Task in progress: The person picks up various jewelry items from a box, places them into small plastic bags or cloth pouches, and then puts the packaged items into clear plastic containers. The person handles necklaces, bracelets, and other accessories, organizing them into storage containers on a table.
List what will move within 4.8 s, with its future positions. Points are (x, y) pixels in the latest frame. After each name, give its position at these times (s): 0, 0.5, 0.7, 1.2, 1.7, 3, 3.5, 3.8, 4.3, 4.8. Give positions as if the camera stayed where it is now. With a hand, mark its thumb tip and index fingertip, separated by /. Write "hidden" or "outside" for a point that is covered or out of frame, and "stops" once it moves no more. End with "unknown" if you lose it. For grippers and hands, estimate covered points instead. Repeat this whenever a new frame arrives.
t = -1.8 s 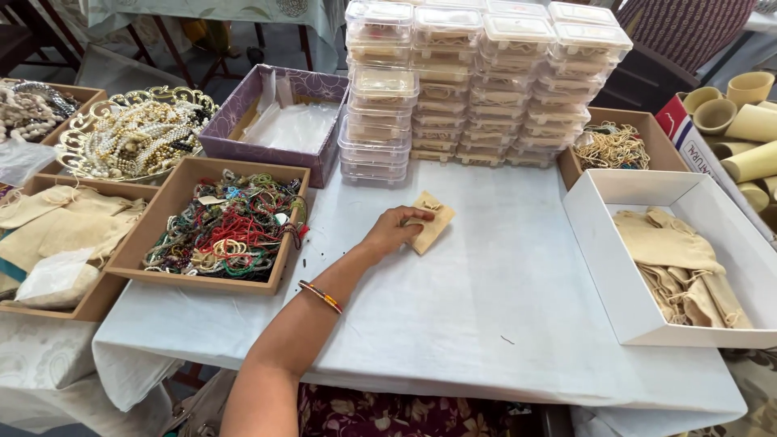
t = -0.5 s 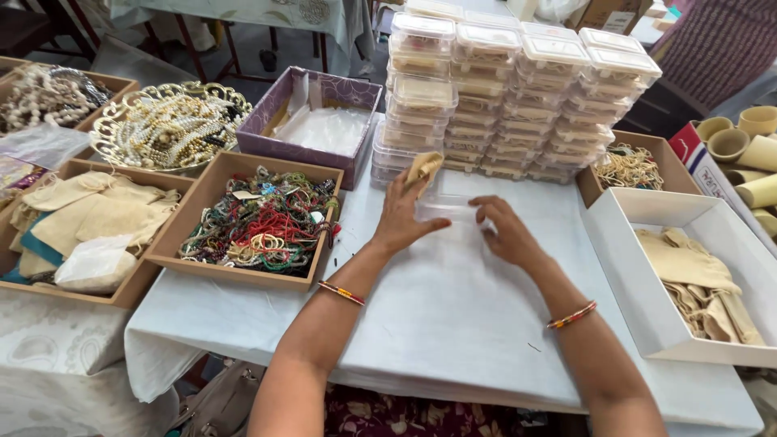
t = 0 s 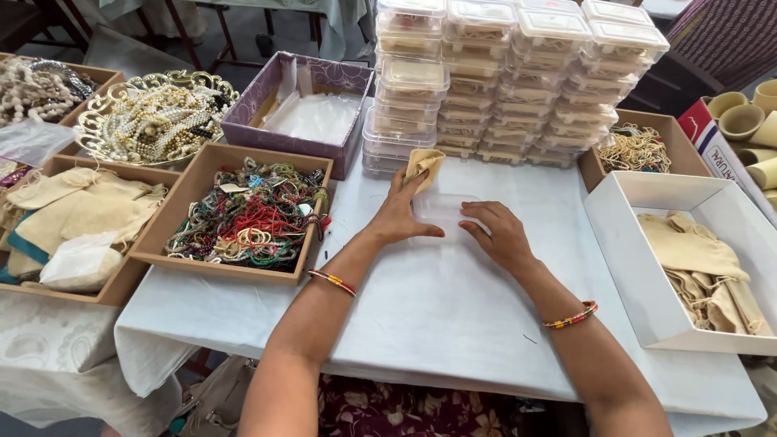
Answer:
beige cloth pouch: (424, 168) (398, 167) (414, 170) (424, 165) (434, 172) (494, 187) (446, 230) (444, 222) (449, 215) (445, 209)
clear plastic container: (447, 215) (448, 211) (448, 226) (449, 218) (456, 233) (465, 240) (459, 229) (457, 221) (449, 215) (447, 210)
left hand: (442, 234)/(426, 170) (419, 181)/(403, 168) (435, 202)/(416, 168) (440, 244)/(429, 168) (451, 235)/(439, 173) (451, 263)/(445, 174) (441, 260)/(433, 170) (440, 252)/(427, 178) (435, 231)/(430, 200) (437, 215)/(433, 188)
right hand: (460, 227)/(466, 209) (468, 212)/(475, 188) (465, 213)/(482, 194) (461, 229)/(470, 207) (479, 216)/(493, 220) (494, 198)/(506, 191) (473, 236)/(465, 224) (460, 244)/(464, 238) (466, 236)/(470, 199) (462, 229)/(466, 199)

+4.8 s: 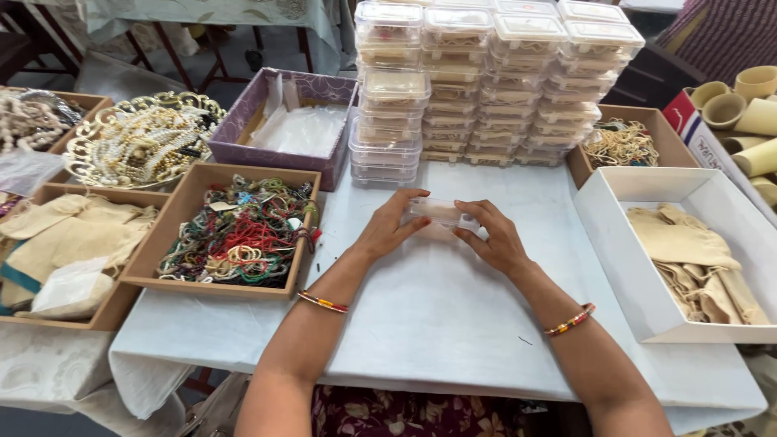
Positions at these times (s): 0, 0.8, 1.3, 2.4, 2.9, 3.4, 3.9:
beige cloth pouch: (437, 214) (456, 176) (449, 171) stops
clear plastic container: (439, 214) (457, 177) (451, 173) stops
red bead necklace: (251, 235) (251, 235) (251, 235) (251, 235) (251, 235) (244, 239) (199, 126)
left hand: (431, 220)/(425, 193) (438, 235)/(430, 189) (435, 243)/(432, 227) (236, 181)/(227, 169) (222, 153)/(211, 161) (257, 214)/(249, 212) (103, 49)/(108, 48)
right hand: (457, 232)/(458, 202) (474, 200)/(471, 181) (454, 210)/(454, 190) (456, 239)/(444, 225) stops

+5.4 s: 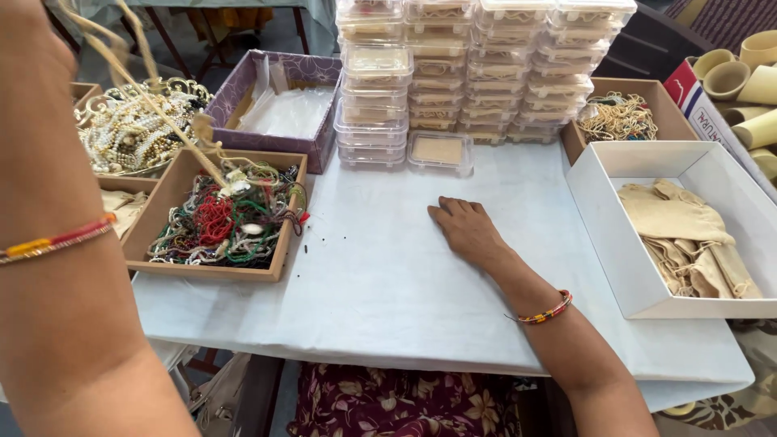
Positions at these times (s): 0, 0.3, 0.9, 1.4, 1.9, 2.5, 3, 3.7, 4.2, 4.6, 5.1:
cream bead necklace: (152, 103) (271, 135) (435, 180) (433, 223) (460, 209) (460, 218) (487, 193) (435, 202) (467, 195) (442, 215) (462, 217)
right hand: (446, 222)/(433, 207) (430, 227)/(427, 195) (489, 172)/(478, 176) (494, 184)/(503, 173) (472, 198)/(463, 189) (480, 206)/(471, 198) (506, 179)/(503, 172) (435, 221)/(432, 220) (483, 188)/(482, 181) (442, 224)/(436, 204) (457, 206)/(454, 200)

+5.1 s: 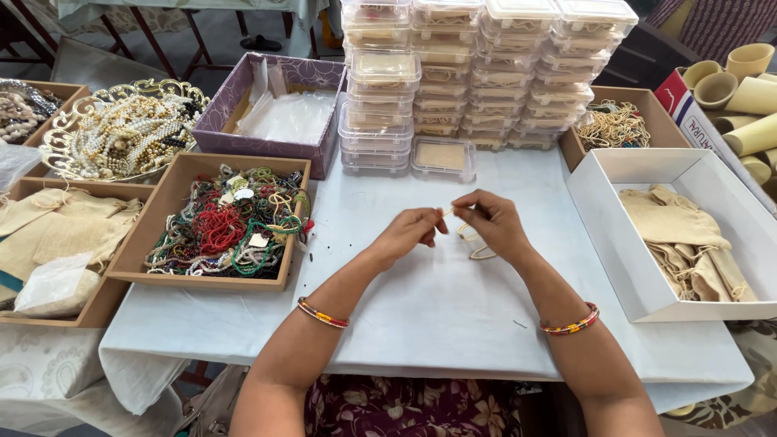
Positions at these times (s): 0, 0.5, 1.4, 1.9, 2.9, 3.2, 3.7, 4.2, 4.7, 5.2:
cream bead necklace: (461, 227) (434, 226) (424, 196) (425, 197) (422, 211) (420, 200) (423, 215) (416, 214) (418, 213) (423, 215)
left hand: (440, 212)/(445, 232) (434, 218)/(435, 218) (419, 192)/(430, 188) (416, 192)/(432, 190) (412, 193)/(418, 214) (408, 188)/(425, 201) (420, 203)/(418, 211) (420, 223)/(421, 221) (414, 214)/(418, 219) (415, 215)/(422, 218)
right hand: (456, 216)/(453, 210) (440, 231)/(440, 224) (434, 227)/(434, 221) (435, 225)/(432, 218) (433, 196)/(433, 194) (437, 197)/(442, 192) (419, 221)/(421, 215) (425, 214)/(420, 206) (422, 221)/(430, 206) (424, 222)/(434, 211)

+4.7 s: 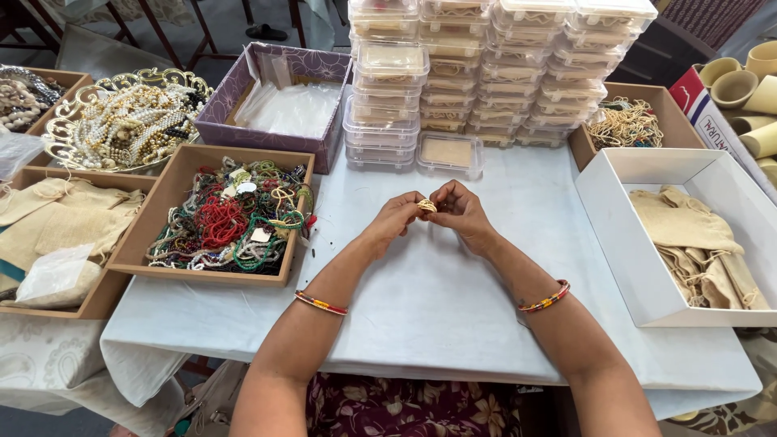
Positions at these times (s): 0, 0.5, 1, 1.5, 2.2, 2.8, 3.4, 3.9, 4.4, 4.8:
left hand: (422, 208)/(425, 213) (423, 208)/(429, 212) (429, 210)/(420, 183) (417, 200)/(420, 200) (409, 190)/(406, 185) (422, 199)/(425, 194) (420, 200)/(421, 198) (410, 195)/(418, 195) (416, 191)/(413, 182) (276, 62)/(273, 55)
right hand: (430, 215)/(438, 199) (432, 216)/(443, 205) (432, 206)/(438, 199) (436, 201)/(441, 192) (415, 225)/(412, 221) (420, 213)/(428, 203) (424, 207)/(422, 189) (424, 207)/(423, 197) (428, 206)/(426, 198) (432, 199)/(430, 190)

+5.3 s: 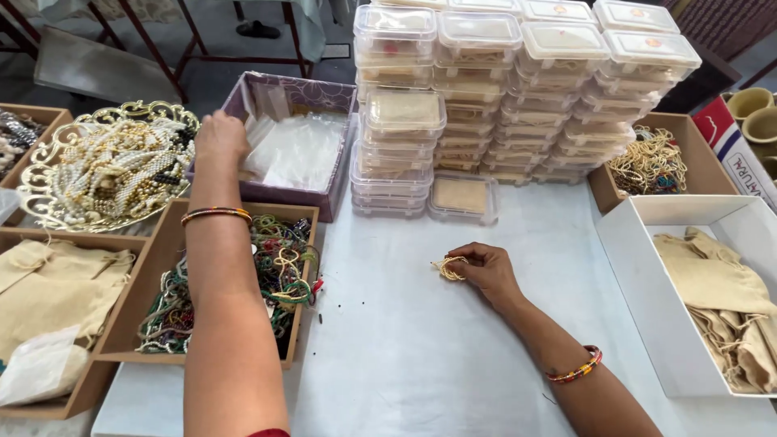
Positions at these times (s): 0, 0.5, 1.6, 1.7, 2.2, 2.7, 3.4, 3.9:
cream bead necklace: (450, 268) (451, 263) (455, 264) (454, 262) (458, 261) (461, 263) (497, 245) (480, 278)
small clear plastic bag: hidden (237, 52) (289, 217) (289, 217) (281, 77) (449, 116) (462, 240) (460, 266)
left hand: (240, 139)/(239, 133) (267, 81)/(254, 74) (309, 158)/(294, 152) (298, 127)/(278, 124) (302, 121)/(287, 76) (456, 141)/(462, 131) (470, 284)/(466, 268) (457, 260)/(452, 256)
right hand: (452, 264)/(448, 255) (451, 260)/(448, 251) (453, 262)/(451, 252) (452, 259)/(449, 250) (457, 258)/(453, 250) (460, 257)/(458, 249) (499, 242)/(500, 232) (475, 279)/(472, 262)

